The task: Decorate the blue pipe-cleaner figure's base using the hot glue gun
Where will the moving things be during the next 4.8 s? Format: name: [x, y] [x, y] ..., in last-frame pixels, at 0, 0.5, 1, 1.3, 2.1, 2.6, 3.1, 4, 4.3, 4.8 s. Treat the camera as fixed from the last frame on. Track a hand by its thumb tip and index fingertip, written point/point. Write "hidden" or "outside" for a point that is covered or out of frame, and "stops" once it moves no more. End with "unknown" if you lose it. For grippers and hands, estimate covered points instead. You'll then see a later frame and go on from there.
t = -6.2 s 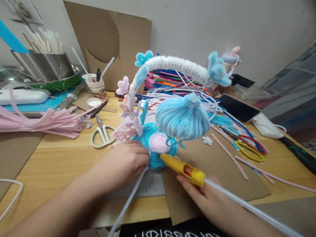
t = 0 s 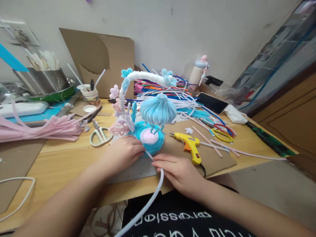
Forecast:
white pipe cleaner: [159, 186] [149, 181] [155, 180] [158, 179] [175, 171] [203, 152] [200, 149] [198, 147] [198, 146] [200, 140]
left hand: [144, 152]/[146, 153] [142, 151]/[141, 155] [141, 149]/[142, 140] [143, 151]/[143, 140] [145, 142]/[148, 143] [144, 141]/[146, 142] [137, 144]/[146, 142] [135, 148]/[148, 145] stops
right hand: [161, 169]/[151, 166] [149, 169]/[137, 166] [155, 172]/[143, 168] [157, 172]/[146, 167] [171, 160]/[164, 158] [185, 145]/[180, 144] [183, 141]/[180, 143] [181, 138]/[178, 141] stops

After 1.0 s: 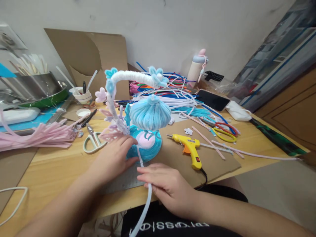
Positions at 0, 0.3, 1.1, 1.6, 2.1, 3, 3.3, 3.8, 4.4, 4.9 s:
white pipe cleaner: [150, 192] [153, 190] [172, 181] [202, 158] [199, 155] [197, 152] [197, 152] [199, 145] [177, 166] [173, 169]
left hand: [137, 156]/[137, 146] [138, 157]/[138, 145] [140, 148]/[144, 148] [139, 147]/[141, 147] [131, 151]/[141, 147] [129, 155]/[144, 150] [129, 155]/[144, 150] [131, 156]/[144, 151] stops
right hand: [149, 184]/[136, 180] [152, 183]/[139, 179] [168, 168]/[159, 167] [182, 150]/[178, 150] [181, 145]/[177, 147] [179, 142]/[176, 145] [179, 141]/[176, 144] [177, 141]/[177, 145] [155, 155]/[152, 153] [154, 152]/[154, 155]

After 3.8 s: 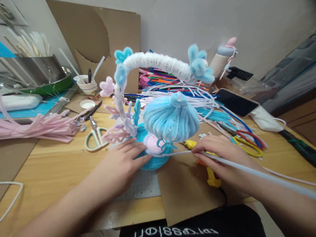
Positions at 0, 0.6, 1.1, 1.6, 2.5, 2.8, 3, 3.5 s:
white pipe cleaner: [230, 163] [195, 185] [189, 187] [192, 184] [197, 182] [196, 182] [197, 183] [199, 193]
left hand: [138, 163]/[153, 157] [138, 162]/[153, 157] [140, 163]/[153, 157] [144, 164]/[154, 157] [144, 165]/[152, 157] [140, 154]/[148, 148] [146, 151]/[150, 151] [148, 151]/[151, 151]
right hand: [196, 152]/[195, 156] [167, 165]/[163, 161] [164, 159]/[163, 162] [164, 157]/[163, 158] [166, 156]/[162, 157] stops

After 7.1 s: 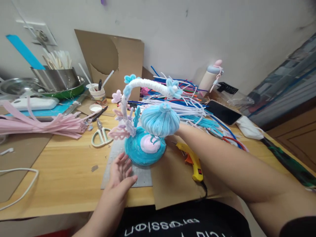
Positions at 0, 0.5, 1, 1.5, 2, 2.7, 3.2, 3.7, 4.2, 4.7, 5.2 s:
blue pipe-cleaner figure: [149, 126] [145, 128] [142, 130] [144, 129] [145, 128] [142, 128] stops
white pipe cleaner: hidden hidden hidden hidden hidden hidden [147, 153] [150, 152] [162, 134] [164, 135] [162, 130]
left hand: [131, 172]/[122, 152] [132, 163]/[123, 146] [125, 152]/[125, 135] [131, 168]/[135, 156] [138, 172]/[141, 157] [147, 171]/[148, 156] [148, 171]/[149, 156] [145, 171]/[142, 157] stops

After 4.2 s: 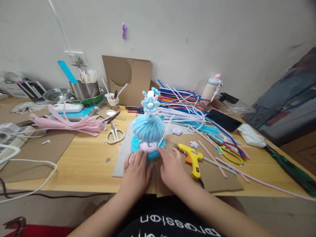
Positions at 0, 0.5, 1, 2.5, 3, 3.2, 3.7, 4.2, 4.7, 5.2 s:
left hand: [150, 164]/[147, 153] [150, 165]/[148, 153] [150, 165]/[148, 153] [144, 153]/[142, 144] [138, 153]/[135, 142] [138, 156]/[136, 144] [140, 165]/[141, 149] [137, 159]/[141, 150] [152, 151]/[155, 142] [155, 167]/[155, 143]

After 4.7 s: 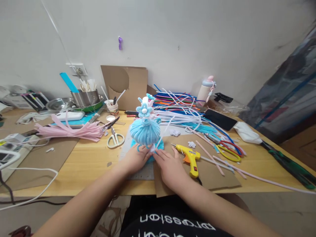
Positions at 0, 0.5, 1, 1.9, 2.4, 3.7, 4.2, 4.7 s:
left hand: [151, 153]/[154, 144] [155, 169]/[153, 145] [147, 156]/[152, 149] [150, 160]/[156, 148] [152, 163]/[155, 151] [152, 156]/[145, 160] [149, 154]/[152, 151] [149, 155]/[153, 150]
right hand: [163, 165]/[152, 154] [159, 163]/[152, 154] [163, 164]/[152, 153] [163, 160]/[155, 156] stops

